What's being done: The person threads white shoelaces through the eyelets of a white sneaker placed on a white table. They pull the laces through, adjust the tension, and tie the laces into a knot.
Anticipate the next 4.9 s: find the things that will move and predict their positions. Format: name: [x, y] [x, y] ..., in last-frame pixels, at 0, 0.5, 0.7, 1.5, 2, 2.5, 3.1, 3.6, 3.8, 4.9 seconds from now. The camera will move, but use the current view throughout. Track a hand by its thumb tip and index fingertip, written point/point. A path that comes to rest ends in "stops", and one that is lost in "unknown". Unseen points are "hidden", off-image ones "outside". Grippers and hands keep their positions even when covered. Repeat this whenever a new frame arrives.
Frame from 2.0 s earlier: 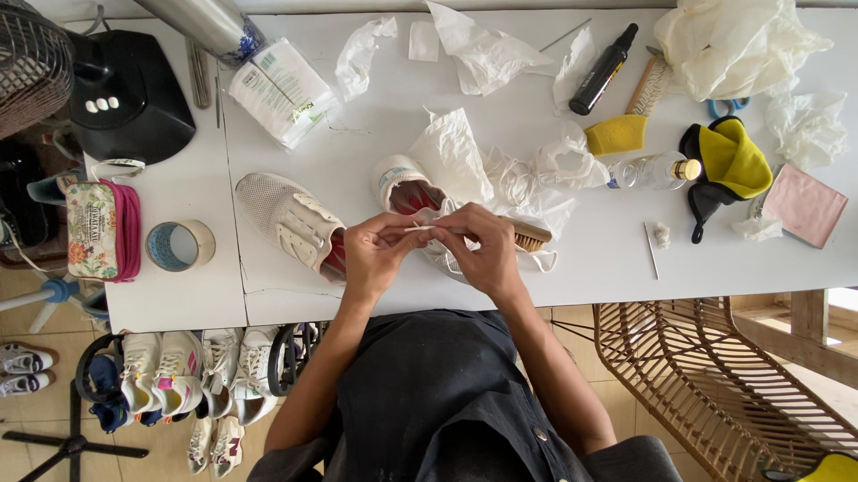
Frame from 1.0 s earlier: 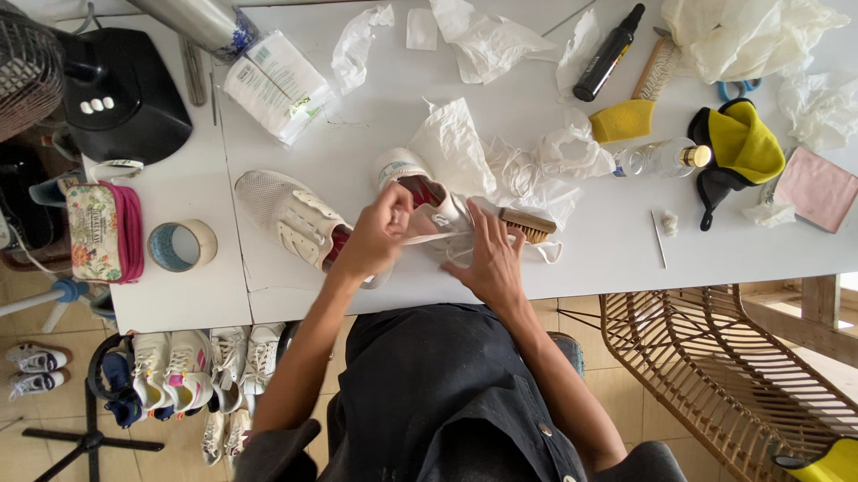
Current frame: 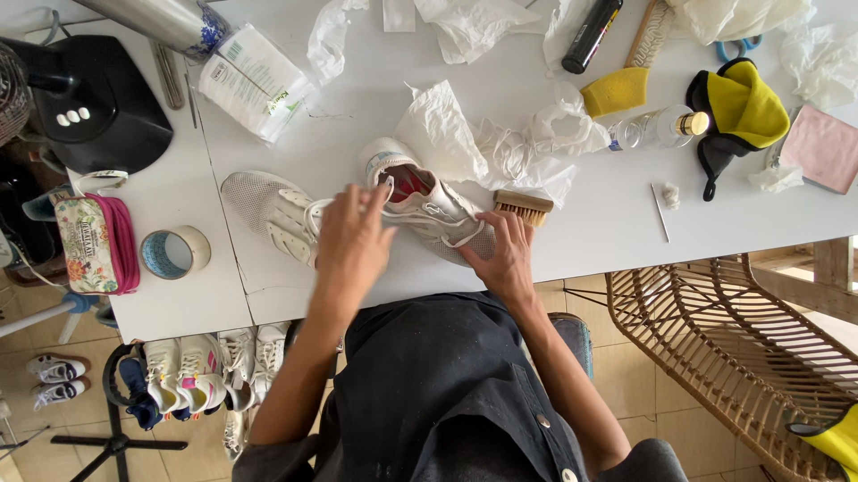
white shoelace: [422, 220] [451, 222] [449, 225] [438, 212] [438, 214] [446, 218] [451, 220] [450, 218] [457, 219] [434, 220]
left hand: [390, 230]/[386, 190] [426, 224]/[432, 214] [433, 219]/[426, 212] [403, 195]/[408, 189] [412, 215]/[426, 190] [456, 221]/[452, 211] [452, 224]/[444, 215] [455, 223]/[444, 215] [452, 220]/[446, 215] [441, 231]/[413, 202]
right hand: [459, 248]/[480, 215] [466, 234]/[479, 230] [465, 240]/[476, 236] [458, 243]/[468, 239] [452, 229]/[463, 231] [462, 224]/[467, 228] [468, 222]/[475, 219] [473, 224]/[473, 223] [472, 216]/[468, 227] [457, 250]/[479, 206]

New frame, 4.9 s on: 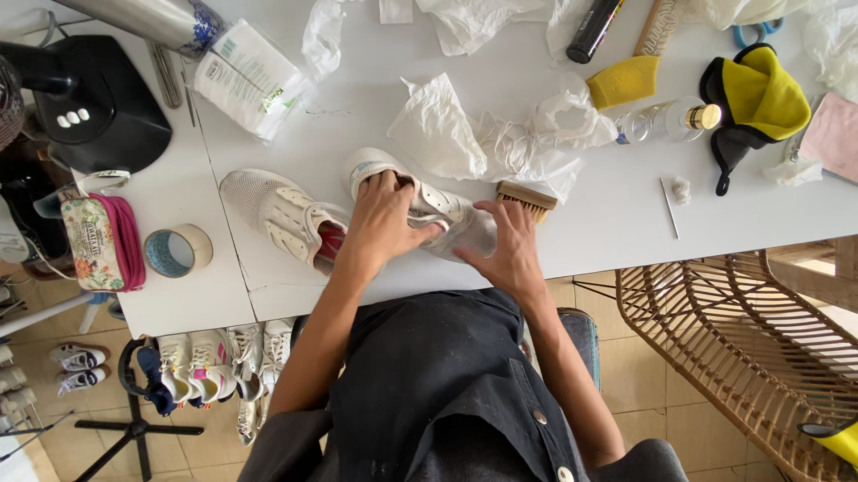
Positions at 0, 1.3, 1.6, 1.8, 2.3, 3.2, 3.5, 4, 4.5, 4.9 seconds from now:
white sneaker: [424, 204] [428, 244] [432, 247] [434, 249] [439, 234] [425, 256] [429, 257] [433, 261] [438, 297] [438, 297]
white shoelace: [432, 220] [425, 244] [420, 237] [419, 239] [427, 269] [436, 308] [434, 280] [421, 259] [437, 311] [461, 422]
left hand: [438, 231]/[410, 200] [443, 247]/[443, 240] [436, 227]/[442, 230] [443, 231]/[451, 235] [421, 248]/[414, 253] [452, 380]/[441, 369] [466, 319]/[402, 247] [454, 302]/[402, 246] [408, 339]/[406, 341] [349, 409]/[371, 437]
right hand: [454, 250]/[477, 206] [441, 285]/[462, 233] [457, 287]/[468, 232] [458, 287]/[465, 230] [452, 268]/[481, 239] [438, 247]/[435, 245] [424, 278]/[427, 230] [427, 262]/[426, 239] [451, 319]/[465, 334] [503, 342]/[479, 348]

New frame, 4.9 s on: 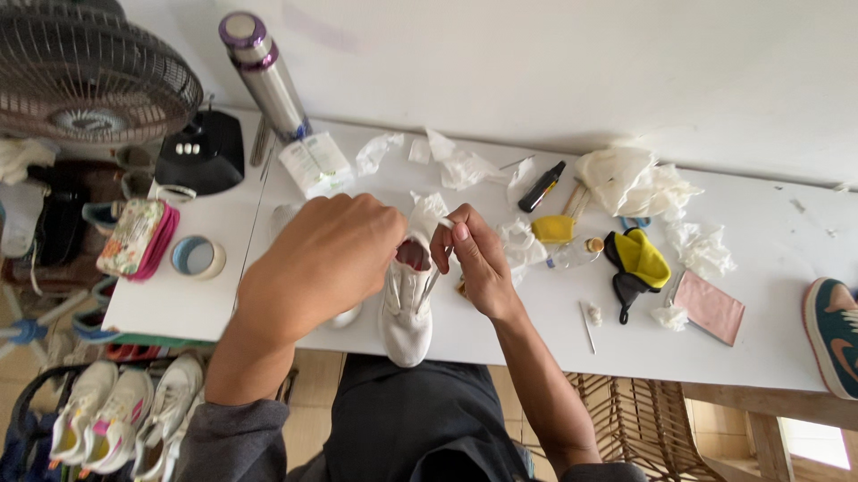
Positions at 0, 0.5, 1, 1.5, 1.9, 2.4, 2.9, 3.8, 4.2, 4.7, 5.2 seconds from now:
white sneaker: [409, 297] [409, 297] [409, 297] [409, 297] [409, 297] [409, 290] [407, 296] [404, 284] stops
white shoelace: [422, 274] [422, 228] [420, 226] [430, 220] [401, 271] [420, 301] [417, 296] [416, 301] [414, 297] [404, 296] [400, 300]
left hand: [367, 239]/[375, 255] [435, 178]/[445, 138] [456, 182]/[442, 102] [470, 172]/[458, 108] [309, 218]/[311, 195] [420, 302]/[417, 285] [425, 304]/[405, 285] [410, 296]/[406, 291] [409, 291]/[410, 279] [389, 329]/[389, 336] [387, 305]/[378, 306]
right hand: [455, 222]/[441, 242] [485, 178]/[478, 126] [464, 192]/[476, 187] [476, 178]/[486, 178] [501, 245]/[503, 240] [414, 315]/[414, 311] [411, 317]/[417, 314] [403, 319]/[424, 304] [400, 316]/[421, 303] [402, 305]/[396, 300] [399, 303]/[400, 300]

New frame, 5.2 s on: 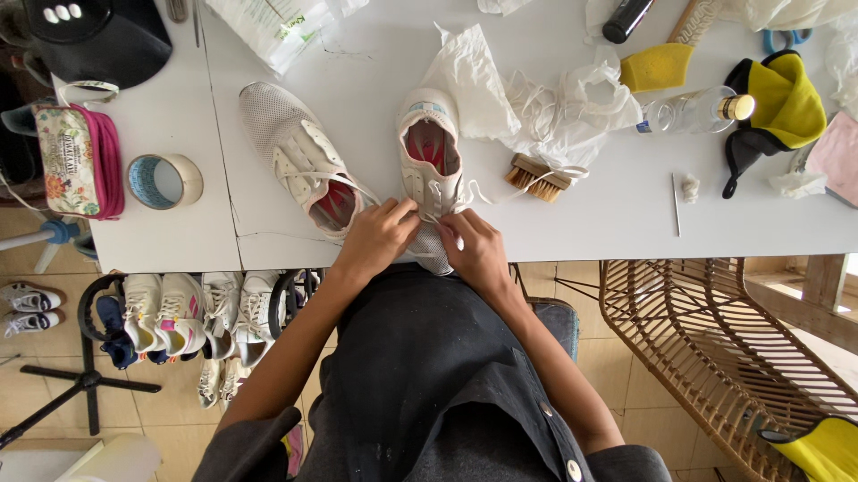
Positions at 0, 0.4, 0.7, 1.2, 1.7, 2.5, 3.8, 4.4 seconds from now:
white shoelace: [437, 218] [442, 223] [445, 227] [438, 262] [476, 402] outside [447, 234] [444, 221]
left hand: [421, 223]/[410, 226] [418, 227]/[428, 203] [440, 244]/[436, 239] [420, 270]/[428, 274] [465, 366]/[476, 385] outside/[633, 471] [424, 236]/[424, 226] [433, 224]/[431, 223]
right hand: [438, 226]/[438, 221] [445, 229]/[452, 227] [460, 223]/[461, 188] [454, 281]/[447, 282] [536, 363]/[529, 370] [774, 391]/[739, 324] [448, 247]/[454, 228] [451, 220]/[453, 215]

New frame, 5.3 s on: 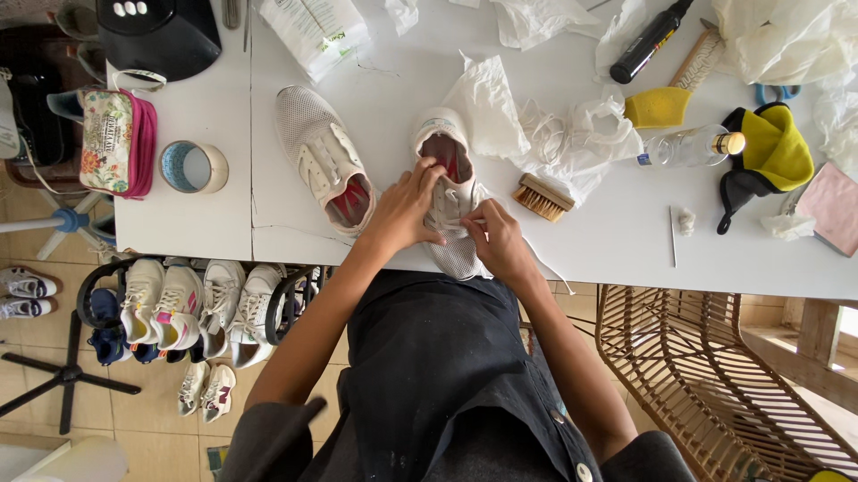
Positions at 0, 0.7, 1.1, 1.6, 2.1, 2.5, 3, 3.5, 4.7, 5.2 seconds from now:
white sneaker: [449, 194] [443, 200] [442, 194] [433, 197] [433, 197] [433, 197] [433, 197] [433, 197] [434, 207] [434, 207]
white shoelace: [463, 228] [467, 236] [437, 261] [441, 281] [440, 235] [436, 250] [448, 236] [457, 238] [463, 234] [454, 237]
left hand: [442, 246]/[441, 173] [462, 197]/[445, 186] [478, 236]/[450, 216] [420, 219]/[419, 245] [419, 241]/[421, 243] [433, 252]/[425, 272] [426, 246]/[416, 266] [416, 251]/[410, 270] [458, 216]/[429, 211] [461, 213]/[434, 210]
right hand: [464, 220]/[469, 218] [471, 271]/[478, 276] [419, 296]/[426, 297] [457, 233]/[456, 219] [452, 222]/[461, 232] [426, 255]/[435, 250] [466, 223]/[469, 202] [499, 228]/[501, 220] [447, 235]/[451, 234] [435, 238]/[438, 233]

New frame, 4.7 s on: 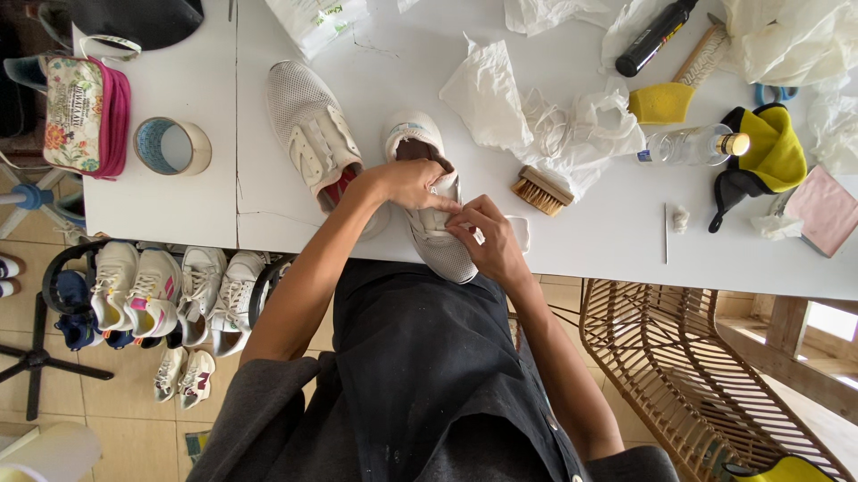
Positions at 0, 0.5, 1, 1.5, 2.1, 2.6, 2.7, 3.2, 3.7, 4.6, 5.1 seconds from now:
white shoelace: [463, 228] [454, 231] [450, 227] [448, 238] [453, 247] [455, 223] [456, 224] [438, 236] [456, 231] [434, 255] [434, 243]
left hand: [457, 208]/[427, 202] [460, 205]/[431, 201] [458, 201]/[437, 203] [482, 208]/[450, 180] [449, 278]/[439, 286] [458, 231]/[433, 238] [455, 231]/[436, 240] [417, 255]/[401, 256] [447, 233]/[451, 242] [430, 265]/[419, 269] [425, 252]/[417, 261]
right hand: [446, 228]/[449, 226] [433, 230]/[437, 226] [434, 232]/[441, 235] [349, 327]/[347, 327] [450, 240]/[460, 213] [463, 233]/[473, 210] [462, 231]/[470, 212] [464, 220]/[474, 219] [469, 221]/[469, 220] [427, 268]/[429, 253] [444, 240]/[444, 245]

